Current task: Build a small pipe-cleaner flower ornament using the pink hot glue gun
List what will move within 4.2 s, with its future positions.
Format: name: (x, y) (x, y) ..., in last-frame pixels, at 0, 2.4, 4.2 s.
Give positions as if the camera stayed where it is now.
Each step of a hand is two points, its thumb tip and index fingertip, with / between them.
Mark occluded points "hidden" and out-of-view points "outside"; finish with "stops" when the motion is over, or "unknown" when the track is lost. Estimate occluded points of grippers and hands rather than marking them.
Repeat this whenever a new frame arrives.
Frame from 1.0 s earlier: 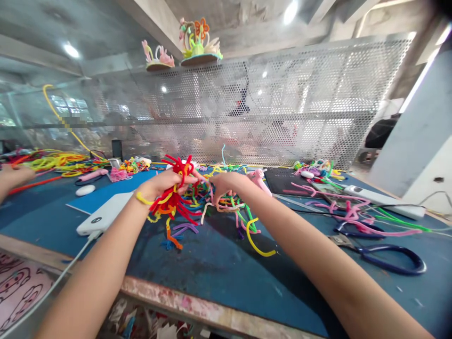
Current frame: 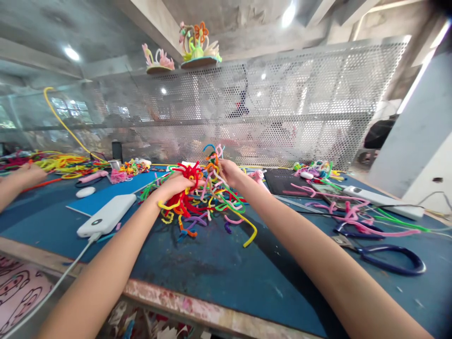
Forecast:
red, orange and yellow pipe-cleaner bundle: (184, 195) (181, 150) (331, 217)
tangled pile of multicolored pipe cleaners: (210, 190) (207, 201) (195, 195)
left hand: (205, 184)/(197, 186) (200, 149)/(206, 151) (184, 191)/(183, 187)
right hand: (213, 165)/(212, 162) (171, 169)/(177, 133) (189, 215)/(192, 197)

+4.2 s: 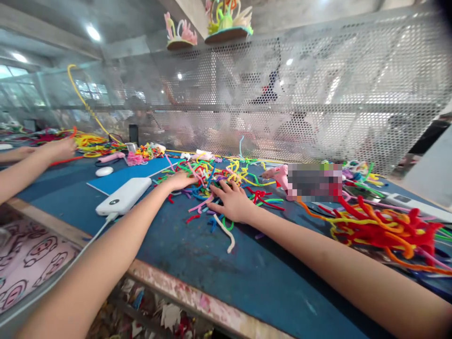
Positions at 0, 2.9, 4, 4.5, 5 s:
tangled pile of multicolored pipe cleaners: (215, 184) (211, 186) (202, 191) (214, 195) (214, 192)
thin orange pipe cleaner: hidden hidden (210, 184) (294, 125) (274, 149)
right hand: (207, 204)/(210, 186) (202, 217)/(197, 198) (220, 181)/(218, 183) (316, 114)/(309, 119) (286, 141)/(282, 145)

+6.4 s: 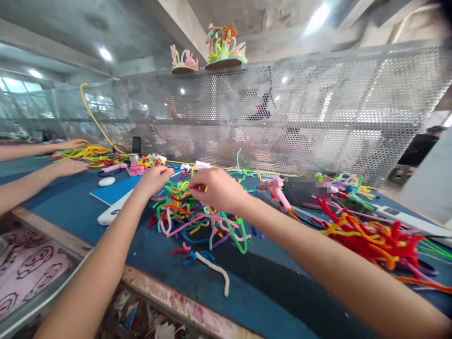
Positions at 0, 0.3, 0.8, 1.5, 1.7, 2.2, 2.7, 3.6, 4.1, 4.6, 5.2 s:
tangled pile of multicolored pipe cleaners: (198, 211) (202, 209) (207, 208) (208, 208) (209, 210) (211, 210) (215, 206) (213, 204) (224, 208) (227, 208) (234, 209)
twisted orange pipe cleaner: hidden hidden (229, 160) (228, 153) (227, 152) (226, 146) (312, 255) stops
left hand: (173, 170)/(174, 175) (186, 170)/(192, 174) (197, 187)/(197, 190) (193, 183)/(190, 185) (190, 181)/(188, 185) (198, 178)/(199, 190) (203, 230)/(211, 209) (188, 154)/(190, 152) (237, 176)/(236, 178) (232, 175)/(230, 174) (276, 177)/(268, 187)
right hand: (195, 191)/(194, 197) (182, 199)/(186, 203) (231, 167)/(231, 170) (176, 213)/(171, 215) (185, 205)/(185, 207) (236, 160)/(233, 163) (251, 186)/(247, 183) (225, 161)/(231, 166) (265, 140)/(267, 151) unknown

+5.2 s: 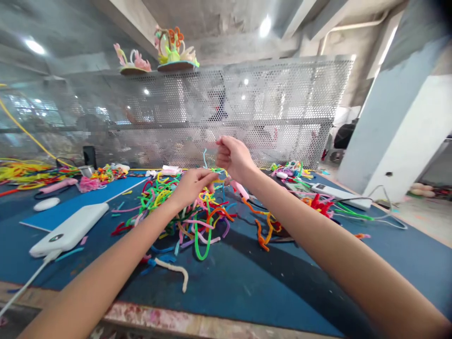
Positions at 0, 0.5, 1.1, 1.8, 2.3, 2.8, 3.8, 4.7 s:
tangled pile of multicolored pipe cleaners: (180, 211) (183, 211) (189, 213) (189, 212) stops
small yellow, orange, pink and teal pipe-cleaner bunch: hidden hidden (214, 174) (242, 159) (284, 160) (301, 119) (296, 132) (288, 138)
left hand: (218, 174)/(216, 185) (213, 190)/(213, 188) (213, 179)/(207, 177) (194, 184)/(195, 184) (190, 180)/(189, 179) (245, 200)/(241, 203) (248, 173)/(245, 179) (258, 182)/(247, 190)
right hand: (222, 138)/(223, 142) (232, 176)/(238, 185) (228, 153)/(230, 165) (268, 140)/(270, 149) (299, 138)/(306, 147) (334, 104)/(341, 111) (318, 125)/(330, 125) (306, 118)/(319, 120)

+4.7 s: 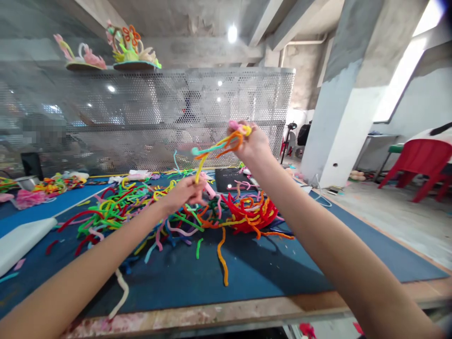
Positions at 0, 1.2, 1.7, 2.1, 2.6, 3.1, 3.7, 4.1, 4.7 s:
twisted orange pipe cleaner: (222, 256) (222, 256) (222, 256) (222, 256) (196, 251) hidden hidden hidden hidden
small yellow, orange, pink and teal pipe-cleaner bunch: (230, 142) (238, 163) (242, 163) (239, 168) (241, 170) (239, 170) (232, 184) (240, 180) (240, 178)
left hand: (207, 181)/(200, 190) (191, 216)/(190, 219) (134, 210)/(143, 197) unknown
right hand: (245, 125)/(251, 127) (247, 144)/(253, 151) (250, 148)/(257, 154) (249, 152)/(254, 158) (252, 153)/(257, 158) (249, 152)/(253, 159) (245, 169)/(247, 176) (250, 167)/(253, 175) (253, 164)/(254, 170)

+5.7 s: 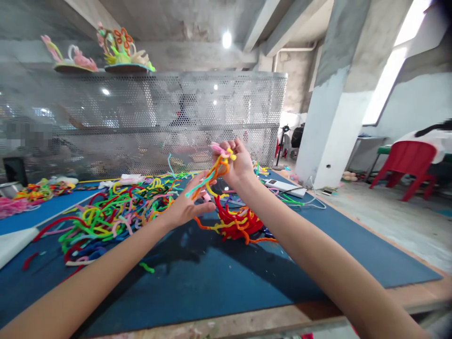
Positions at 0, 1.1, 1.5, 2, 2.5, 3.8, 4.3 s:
red, orange and yellow pipe-cleaner bundle: (239, 223) (240, 223) (238, 220) (238, 220) (219, 215) (264, 200) (280, 209)
small yellow, orange, pink and teal pipe-cleaner bunch: (219, 164) (195, 215) (202, 219) (190, 199) (158, 187) (126, 185) (114, 185)
left hand: (217, 203)/(215, 176) (166, 197)/(164, 200) (210, 220)/(213, 212) (191, 192)/(193, 201) (163, 173)/(162, 180) (134, 162)/(131, 168) (116, 160)/(113, 178)
right hand: (235, 138)/(234, 149) (220, 211)/(217, 213) (211, 209)/(209, 213) (224, 184)/(228, 186) (261, 160)/(264, 160) (269, 202)/(263, 198) (259, 193)/(276, 202)

